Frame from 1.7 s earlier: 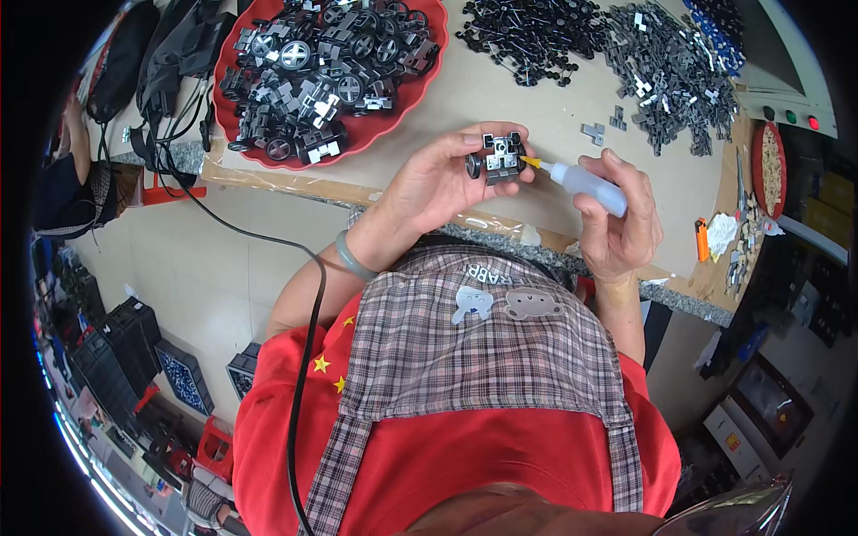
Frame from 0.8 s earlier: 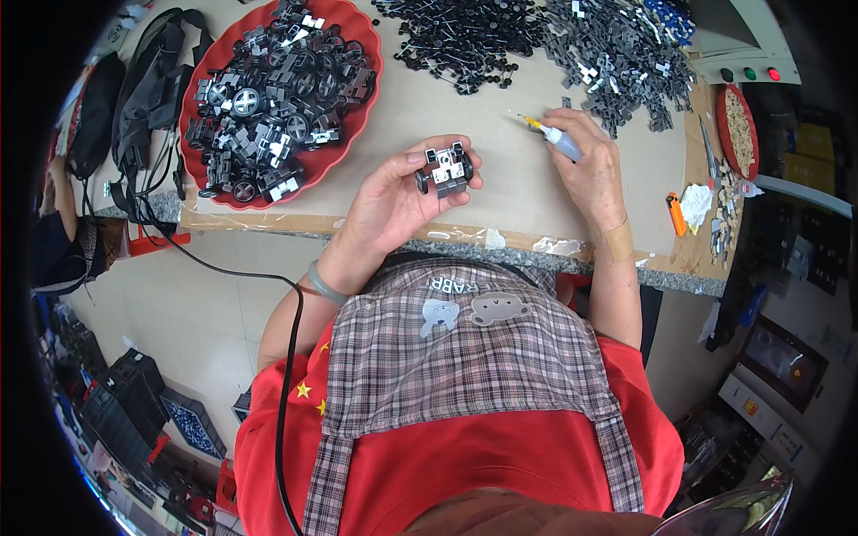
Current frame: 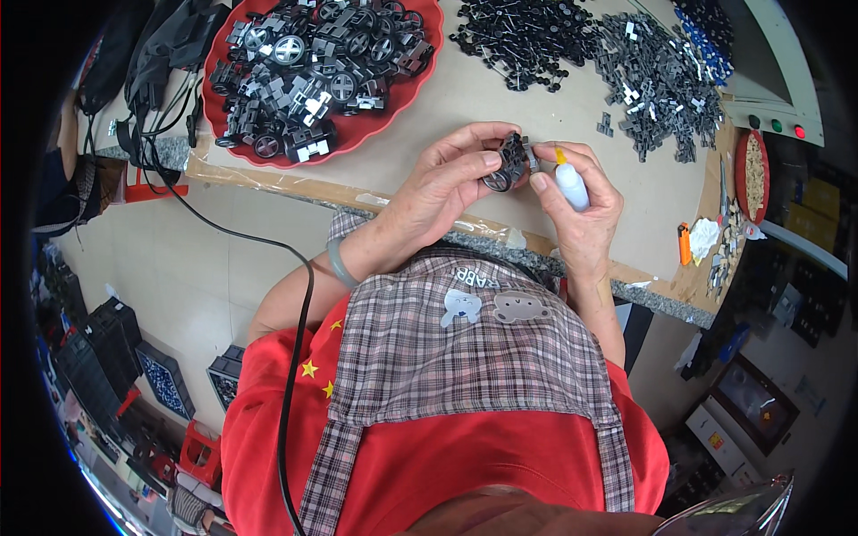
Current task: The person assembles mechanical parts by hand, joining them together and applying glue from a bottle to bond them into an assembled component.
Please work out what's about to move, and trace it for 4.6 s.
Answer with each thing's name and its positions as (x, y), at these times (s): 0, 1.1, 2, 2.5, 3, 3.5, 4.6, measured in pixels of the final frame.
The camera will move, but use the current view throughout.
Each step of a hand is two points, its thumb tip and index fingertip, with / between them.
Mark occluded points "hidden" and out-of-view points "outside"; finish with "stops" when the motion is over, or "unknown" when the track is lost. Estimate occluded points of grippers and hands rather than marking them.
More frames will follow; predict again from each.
glue bottle with yellow nozzle: (571, 184) (553, 190) (551, 188) (568, 189) (567, 172) (551, 189) (549, 102)
black and silver wheeled toy chassis: (508, 161) (509, 163) (509, 162) (509, 176) (520, 155) (512, 162) (494, 85)
left hand: (494, 154)/(515, 132) (499, 159)/(518, 132) (503, 159)/(518, 135) (500, 159)/(525, 144) (509, 169)/(522, 143) (508, 180)/(513, 162) (508, 165)/(516, 127)
right hand: (533, 177)/(542, 149) (527, 178)/(533, 153) (532, 181)/(537, 155) (535, 187)/(539, 162) (530, 178)/(537, 162) (513, 188)/(522, 180) (509, 104)/(511, 92)

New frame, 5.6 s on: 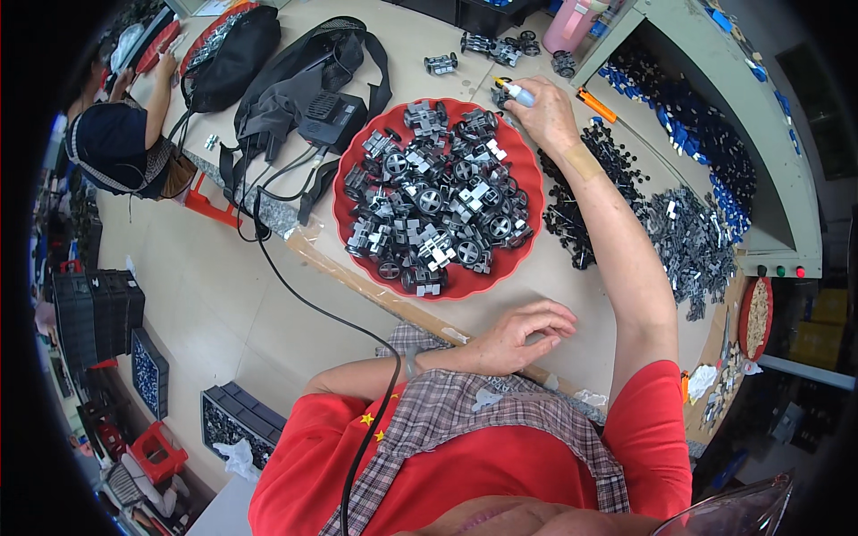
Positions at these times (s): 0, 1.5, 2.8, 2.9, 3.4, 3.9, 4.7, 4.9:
glue bottle with yellow nozzle: (519, 94) (583, 342) (585, 361) (579, 364) (585, 355) (588, 339) (574, 336) (567, 332)
black and silver wheeled toy chassis: (501, 95) (557, 311) (558, 345) (556, 348) (557, 347) (561, 338) stops
left hand: (555, 339)/(571, 332) (536, 294)/(546, 297) (545, 339)/(556, 316) (544, 341)/(556, 321) (549, 338)/(561, 324) (549, 334)/(561, 318) (541, 323)/(545, 317) (531, 323)/(536, 315)
right hand: (509, 103)/(511, 86) (566, 324)/(573, 316) (574, 355)/(576, 344) (573, 358)/(574, 346) (579, 351)/(580, 336) (561, 337)/(569, 325) (551, 336)/(562, 323) (550, 334)/(560, 322)

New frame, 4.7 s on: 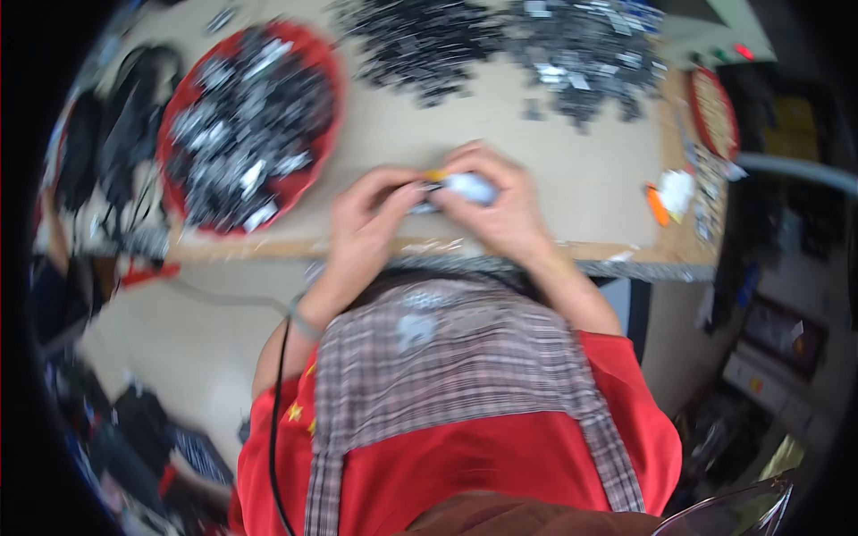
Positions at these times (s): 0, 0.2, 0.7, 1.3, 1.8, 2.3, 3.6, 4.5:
glue bottle with yellow nozzle: (466, 188) (454, 187) (455, 192) (476, 188) (472, 191) (492, 171) (493, 180) (500, 184)
black and silver wheeled toy chassis: (426, 197) (416, 202) (413, 209) (423, 206) (424, 209) (419, 200) (418, 201) (417, 193)
left hand: (414, 191)/(420, 183) (402, 196)/(408, 184) (393, 196)/(412, 183) (405, 186)/(427, 180) (412, 188)/(429, 185) (398, 180)/(418, 178) stops
right hand: (436, 200)/(443, 179) (432, 198)/(438, 180) (430, 204)/(430, 183) (442, 196)/(443, 175) (446, 196)/(449, 180) (475, 180)/(478, 149) (482, 193)/(502, 136) (484, 200)/(511, 142)

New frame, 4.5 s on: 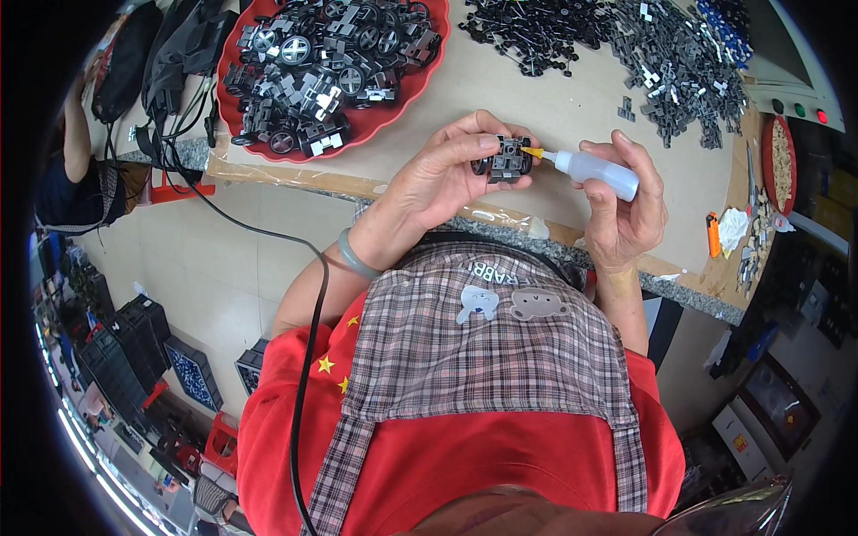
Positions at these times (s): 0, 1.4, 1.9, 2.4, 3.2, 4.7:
glue bottle with yellow nozzle: (594, 172) (576, 176) (583, 177) (596, 188) (651, 153) (652, 102)
black and silver wheeled toy chassis: (505, 158) (503, 156) (503, 156) (506, 156) (503, 158) (548, 142)
left hand: (491, 136)/(507, 137) (489, 129)/(511, 141) (490, 127)/(511, 140) (493, 129)/(506, 138) (487, 134)/(501, 144) (543, 121)/(549, 121)
right hand: (575, 183)/(613, 133) (553, 191)/(591, 141) (563, 191)/(601, 142) (572, 196)/(616, 153) (633, 152)/(655, 139) (635, 105)/(635, 90)

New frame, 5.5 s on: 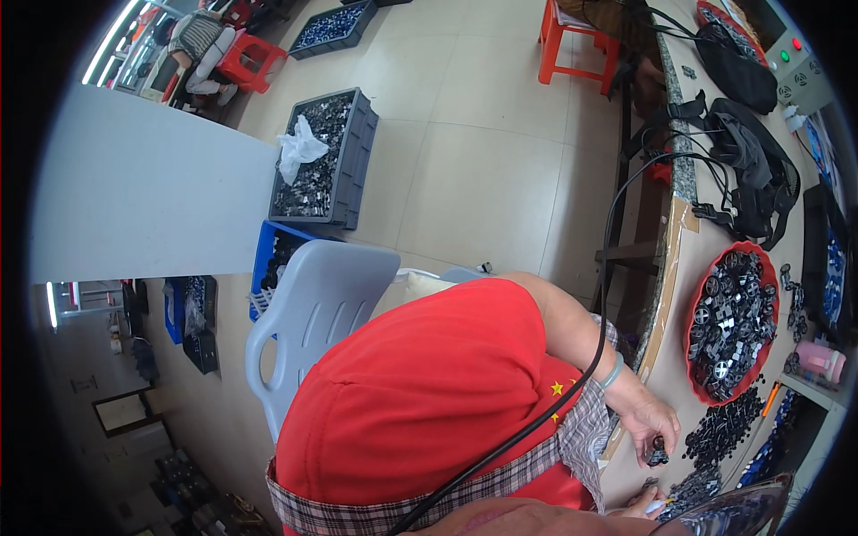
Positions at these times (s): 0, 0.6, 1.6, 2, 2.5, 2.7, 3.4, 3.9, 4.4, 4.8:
glue bottle with yellow nozzle: (656, 505) (639, 501) (633, 499) (626, 498) (630, 491) (632, 487) (623, 481) (635, 482) (632, 479) (628, 483)
black and silver wheeled toy chassis: (656, 453) (655, 453) (651, 453) (653, 446) (647, 450) (647, 451) (643, 450) (634, 455) (649, 451) (643, 452)
small gray plastic plate: hidden hidden hidden (649, 479) (654, 472) (655, 466) (661, 461) hidden hidden hidden
left hand: (667, 454)/(666, 452) (667, 453)/(666, 451) (661, 454)/(661, 454) (663, 441)/(662, 445) (659, 445)/(658, 446) (659, 446)/(658, 447) (658, 448)/(656, 449) (657, 454)/(652, 452) (641, 458)/(652, 458) (635, 456)/(639, 457)
right hand: (654, 489)/(662, 485) (648, 485)/(662, 480) (626, 500)/(643, 492) (629, 476)/(649, 476) (633, 467)/(652, 469) (632, 463)/(652, 467) (633, 455)/(651, 458) (630, 462)/(647, 456) (633, 458)/(641, 457) (630, 459)/(635, 460)

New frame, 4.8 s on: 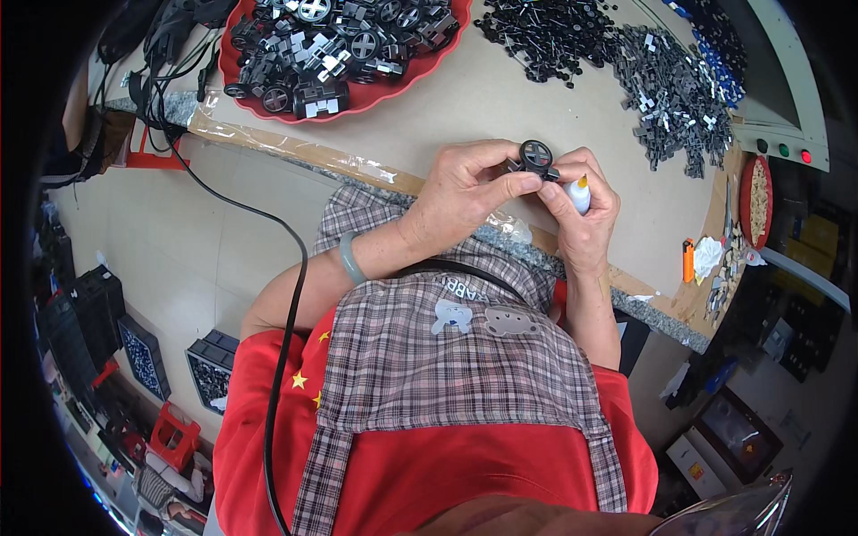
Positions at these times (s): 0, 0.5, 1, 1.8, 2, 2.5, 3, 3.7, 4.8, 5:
glue bottle with yellow nozzle: (578, 194) (583, 181) (613, 157) outside outside outside outside (579, 139) (589, 86) (614, 106)
black and silver wheeled toy chassis: (532, 162) (539, 155) (567, 132) hidden hidden hidden hidden hidden hidden hidden
black and silver wheeled toy chassis: hidden hidden hidden outside outside outside outside (534, 158) stops
thin axle with black ends: hidden hidden hidden hidden hidden hidden hidden hidden (565, 77) (580, 85)
left hand: (530, 181)/(540, 169) (532, 173)/(535, 157) (540, 176)/(526, 108) (520, 189)/(544, 165) (524, 194)/(549, 175) (529, 211)/(549, 206) (530, 210)/(550, 208) (512, 151)/(529, 133) (508, 151)/(523, 132) (507, 149)/(520, 130)
right hand: (536, 186)/(543, 176) (550, 173)/(554, 177) (579, 143)/(581, 139) outside outside outside outside (544, 158)/(550, 138) (576, 85)/(585, 78) (590, 101)/(594, 95)

